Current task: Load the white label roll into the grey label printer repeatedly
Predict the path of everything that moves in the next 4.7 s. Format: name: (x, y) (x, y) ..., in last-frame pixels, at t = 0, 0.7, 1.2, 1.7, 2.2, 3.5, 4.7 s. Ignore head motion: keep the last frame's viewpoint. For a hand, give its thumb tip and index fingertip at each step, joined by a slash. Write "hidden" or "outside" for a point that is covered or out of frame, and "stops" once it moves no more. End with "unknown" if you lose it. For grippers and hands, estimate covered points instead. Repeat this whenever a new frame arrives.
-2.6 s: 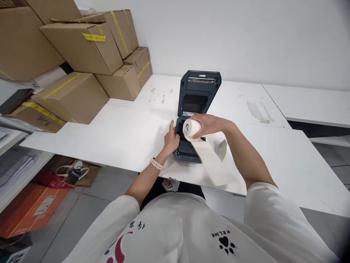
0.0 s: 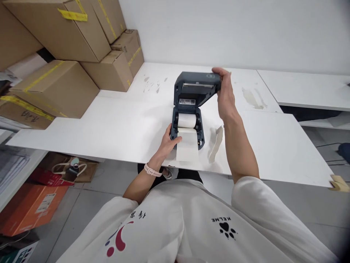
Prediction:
grey label printer: (189, 111) (188, 126) (189, 125) (188, 124) (189, 124) (189, 107) (190, 107)
large white label roll: (187, 121) hidden hidden hidden hidden (216, 107) (216, 112)
small white label roll: (222, 129) (222, 129) (222, 129) (222, 129) (222, 129) hidden (185, 119)
left hand: (182, 136)/(173, 123) (184, 135)/(179, 126) (187, 155)/(180, 162) (168, 137)/(170, 133) (169, 128)/(172, 121) (174, 124)/(173, 117) (174, 125)/(174, 118)
right hand: (228, 75)/(210, 70) (195, 135)/(205, 123) (195, 134)/(205, 121) (193, 130)/(206, 115) (209, 135)/(210, 117) (211, 118)/(209, 91) (188, 121)/(181, 116)

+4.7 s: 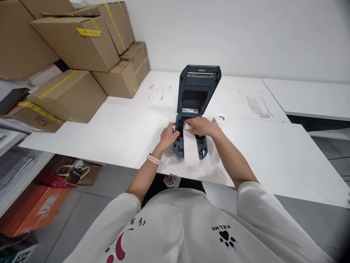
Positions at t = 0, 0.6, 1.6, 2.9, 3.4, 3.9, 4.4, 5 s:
grey label printer: (193, 115) (192, 114) (192, 115) (191, 134) (193, 132) (192, 117) stops
small white label roll: (188, 127) (189, 133) (189, 133) (189, 133) (189, 133) (189, 133) (188, 133) (247, 131)
left hand: (177, 132)/(177, 125) (183, 131)/(178, 123) (186, 151)/(173, 134) (192, 160)/(186, 169) (166, 141)/(168, 145) (184, 133)/(178, 123) (181, 133)/(176, 117) (180, 133)/(175, 117)
right hand: (191, 129)/(184, 124) (188, 152)/(184, 146) (227, 74)/(213, 68) (196, 137)/(210, 122) (201, 145)/(211, 126) (218, 70)/(228, 49) (190, 133)/(184, 130) (243, 135)/(242, 130)

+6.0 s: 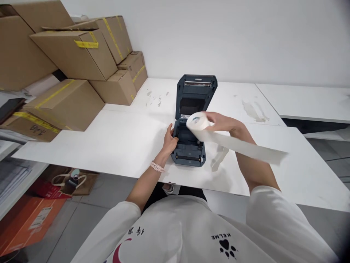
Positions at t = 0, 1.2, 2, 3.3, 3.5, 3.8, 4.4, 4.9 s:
grey label printer: (190, 119) (190, 120) (191, 138) (189, 142) (189, 142) (189, 141) (189, 141) (189, 129)
large white label roll: (197, 124) (188, 135) stops
left hand: (179, 139)/(172, 123) (180, 142)/(174, 131) unknown
right hand: (202, 133)/(196, 121) (179, 167)/(178, 152) (205, 137)/(202, 132) (194, 149)/(203, 134) (191, 146)/(206, 132) (197, 149)/(210, 135) (210, 154)/(210, 143) (214, 118)/(222, 101)

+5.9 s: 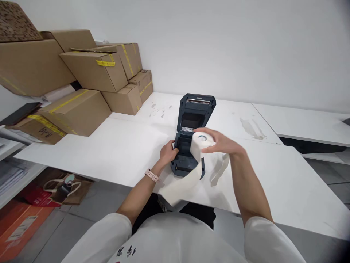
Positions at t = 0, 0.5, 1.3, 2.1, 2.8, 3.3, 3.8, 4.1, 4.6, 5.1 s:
grey label printer: (190, 134) (191, 136) (192, 134) (191, 134) (191, 134) (191, 141) (190, 153) stops
large white label roll: (202, 143) (215, 139) stops
small white label roll: (230, 155) (230, 155) (191, 143) (188, 153) (188, 153) (188, 153) hidden hidden hidden hidden
left hand: (176, 150)/(176, 142) (176, 150)/(176, 142) (177, 150)/(176, 141) (183, 149)/(178, 140) (186, 163)/(173, 149) (174, 157)/(171, 150) (187, 161)/(178, 147) (179, 171)/(175, 173) (187, 181)/(183, 193) (170, 150)/(171, 151)
right hand: (201, 150)/(193, 132) (213, 141)/(214, 129) (190, 146)/(185, 140) (186, 173)/(181, 166) (193, 172)/(188, 164) (231, 119)/(210, 113) (198, 163)/(205, 149) (198, 164)/(203, 150) (193, 165)/(189, 159) (191, 164)/(198, 142)

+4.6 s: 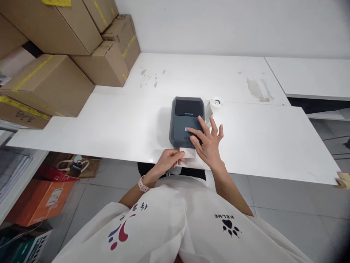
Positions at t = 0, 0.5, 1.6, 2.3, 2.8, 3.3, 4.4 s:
grey label printer: (187, 123) (187, 120) (189, 100) stops
large white label roll: (215, 105) (215, 105) (215, 105) (216, 105) (195, 106) (184, 116) (186, 118)
small white label roll: hidden hidden (217, 117) (227, 122) (227, 122) (227, 122) hidden
left hand: (185, 151)/(182, 161) (165, 122)/(167, 123) (173, 123)/(171, 106) (173, 122)/(170, 104) (173, 123)/(169, 104) (173, 122)/(168, 106) (181, 134)/(171, 121)
right hand: (191, 135)/(187, 129) (189, 134)/(196, 108) (213, 125)/(207, 116) (214, 112)/(214, 102) (197, 117)/(194, 102) (185, 123)/(181, 113) (201, 120)/(196, 112)

